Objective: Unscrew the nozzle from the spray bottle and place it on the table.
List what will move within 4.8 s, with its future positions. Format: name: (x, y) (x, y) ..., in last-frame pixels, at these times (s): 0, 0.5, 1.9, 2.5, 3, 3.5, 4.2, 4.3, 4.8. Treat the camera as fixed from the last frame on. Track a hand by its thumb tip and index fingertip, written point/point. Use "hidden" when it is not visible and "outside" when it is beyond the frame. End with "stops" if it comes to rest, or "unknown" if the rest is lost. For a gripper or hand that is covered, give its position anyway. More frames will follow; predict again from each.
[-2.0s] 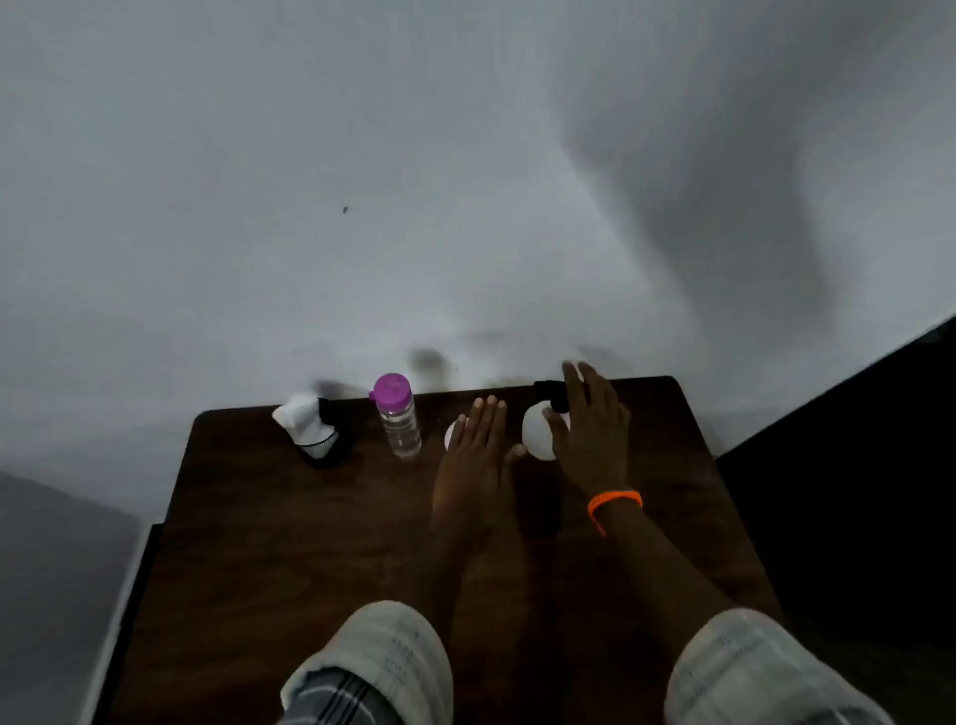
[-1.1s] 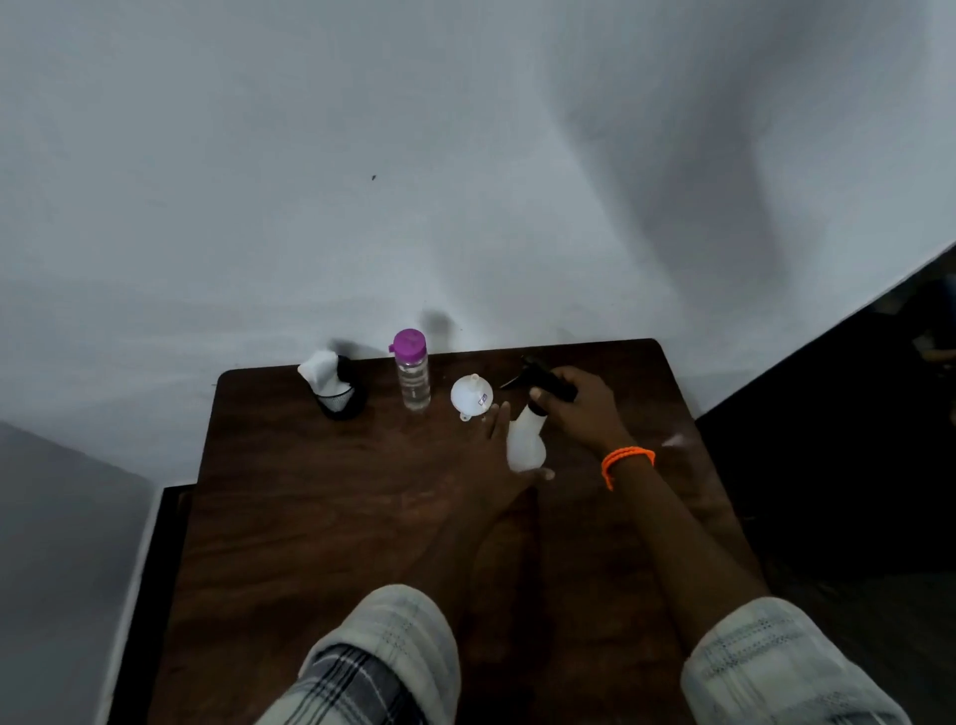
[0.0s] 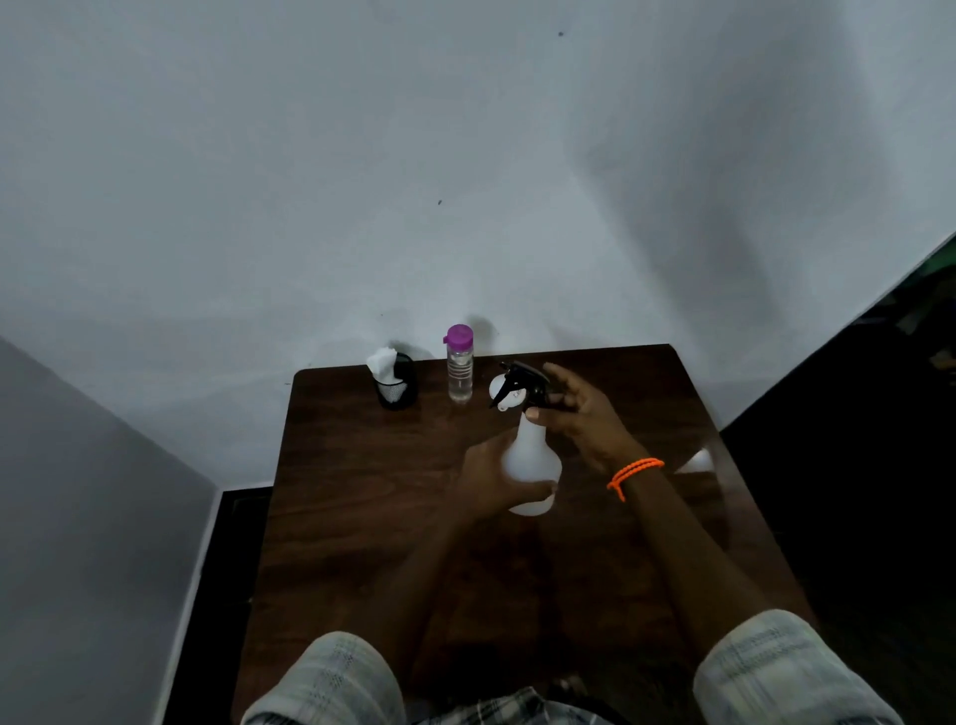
white spray bottle: (532, 469) (531, 469) (518, 474) (528, 467) (525, 465) (520, 482) (508, 482) (508, 482) (504, 494)
black spray nozzle with tube: (524, 383) (526, 386) (546, 390) (547, 387) (565, 354) (609, 338) (644, 367) (644, 370) (641, 385)
left hand: (553, 486)/(533, 442) (552, 492)/(534, 442) (541, 499)/(522, 447) (551, 493)/(526, 441) (544, 496)/(521, 441) (535, 518)/(518, 458) (521, 523)/(498, 457) (520, 523)/(498, 456) (517, 535)/(494, 470)
right hand: (530, 418)/(541, 370) (535, 414)/(540, 374) (570, 396)/(549, 374) (519, 412)/(548, 381) (541, 379)/(579, 350) (580, 348)/(629, 320) (616, 368)/(657, 362) (617, 376)/(659, 368) (614, 391)/(645, 377)

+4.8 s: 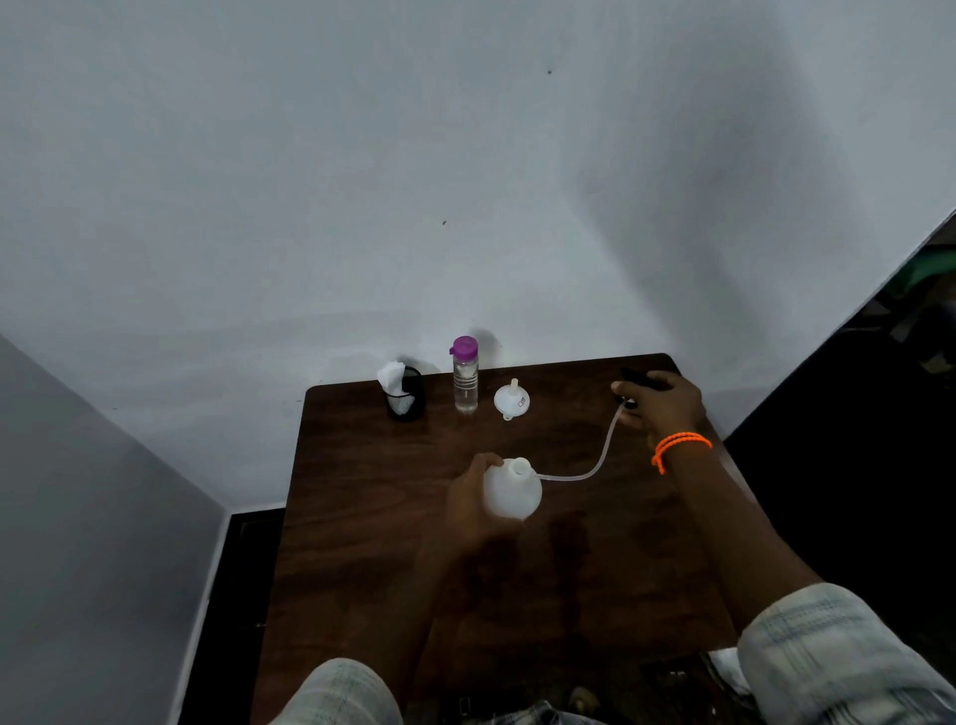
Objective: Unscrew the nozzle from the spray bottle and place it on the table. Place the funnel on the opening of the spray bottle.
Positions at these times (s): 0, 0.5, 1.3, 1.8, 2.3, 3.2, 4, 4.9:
black spray nozzle with tube: (638, 384) (637, 394) (560, 460) (556, 470) stops
white funnel: (512, 401) (512, 401) (512, 401) (512, 401) (512, 401) (531, 395) (529, 418) (510, 452)
left hand: (527, 528)/(502, 468) (515, 513)/(494, 467) (520, 502)/(490, 464) (495, 495)/(467, 456) (505, 422)/(506, 414) (512, 406)/(508, 381) (498, 420)/(494, 402) (482, 458)/(480, 443)
right hand: (613, 389)/(641, 376) (617, 400)/(638, 388) (540, 467)/(562, 445) (535, 475)/(557, 459) (527, 415)/(529, 408) (560, 394)/(549, 396) (551, 421)/(547, 411) (531, 456)/(528, 443)

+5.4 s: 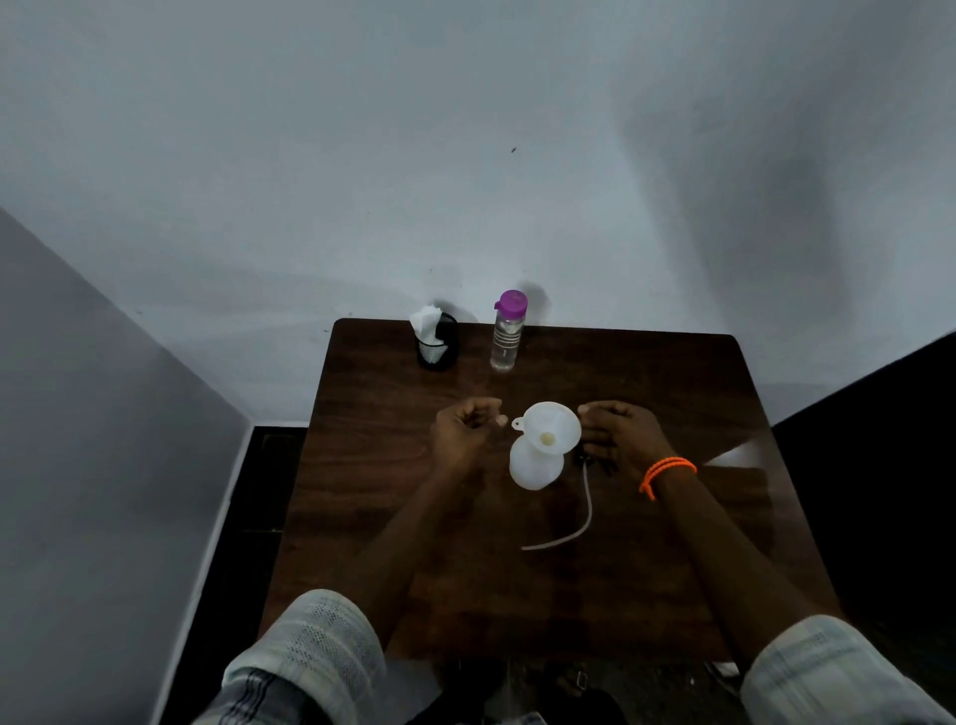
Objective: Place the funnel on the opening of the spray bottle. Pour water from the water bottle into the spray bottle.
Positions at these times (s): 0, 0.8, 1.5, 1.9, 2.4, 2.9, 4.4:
clear water bottle: (506, 342) (506, 333) (543, 321) (563, 329) (555, 378) (564, 383) (595, 379)
purple bottle cap: (512, 303) (513, 303) (535, 251) (557, 236) (560, 291) (554, 294) (590, 301)
left hand: (502, 423)/(499, 407) (526, 332)/(512, 317) (551, 274)/(530, 271) (546, 231)/(550, 222) (547, 293)/(566, 267) (567, 313)/(562, 283) (591, 329)/(596, 278)
right hand: (582, 414)/(580, 414) (524, 356)/(522, 329) (534, 312)/(539, 284) (562, 319)/(552, 287) (554, 376)/(542, 344) (554, 382)/(549, 354) (585, 390)/(587, 351)

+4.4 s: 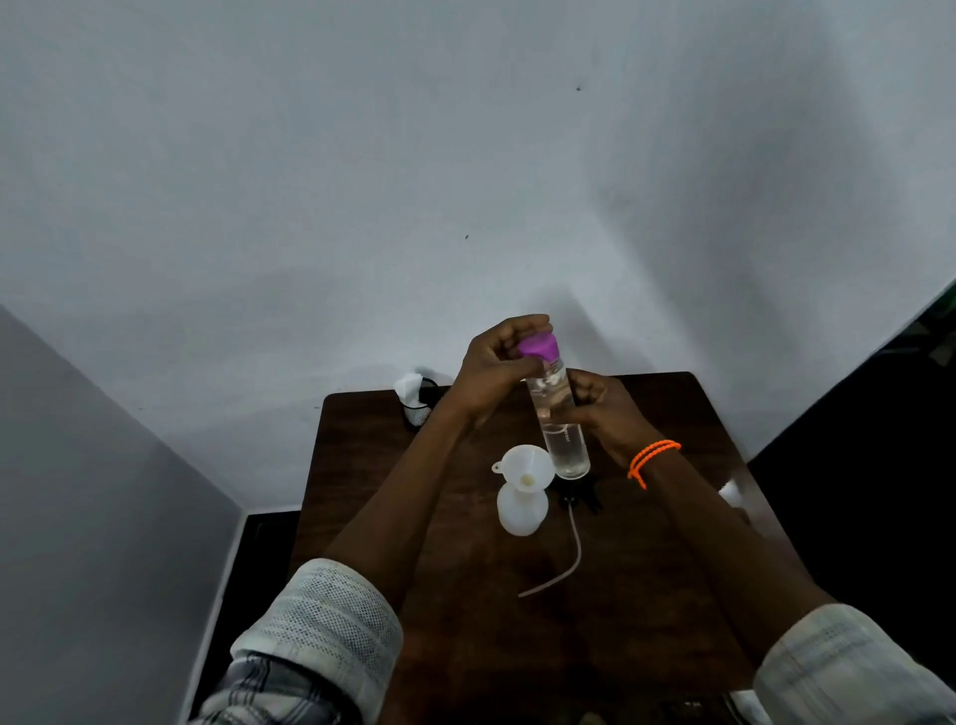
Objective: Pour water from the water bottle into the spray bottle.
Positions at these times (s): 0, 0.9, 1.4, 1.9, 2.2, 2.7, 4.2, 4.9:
clear water bottle: (557, 416) (576, 420) (583, 427) (596, 459) (597, 468) (598, 473) (600, 465) (601, 461)
purple bottle cap: (538, 347) (550, 352) (510, 362) (487, 447) (475, 492) (478, 500) stops
left hand: (541, 369)/(540, 328) (578, 356)/(546, 325) (516, 346)/(504, 343) (477, 443)/(471, 463) (492, 455)/(480, 484) (498, 469)/(491, 485) stops
right hand: (544, 421)/(542, 389) (558, 427)/(558, 394) (573, 443)/(573, 408) (584, 478)/(577, 431) (586, 489)/(579, 444) (591, 495)/(583, 449) (591, 481)/(581, 454) (588, 473)/(580, 447)

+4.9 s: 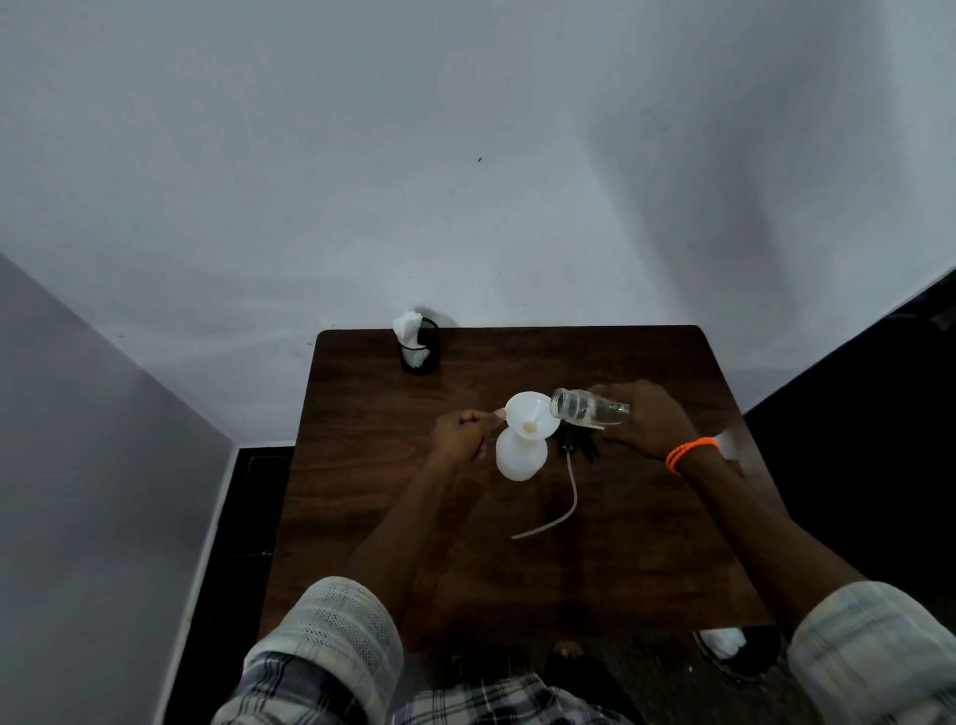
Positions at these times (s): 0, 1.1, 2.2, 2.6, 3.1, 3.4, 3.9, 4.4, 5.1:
right hand: (596, 424)/(590, 398) (598, 425)/(589, 390) (609, 428)/(596, 389) (611, 427)/(598, 386) stops

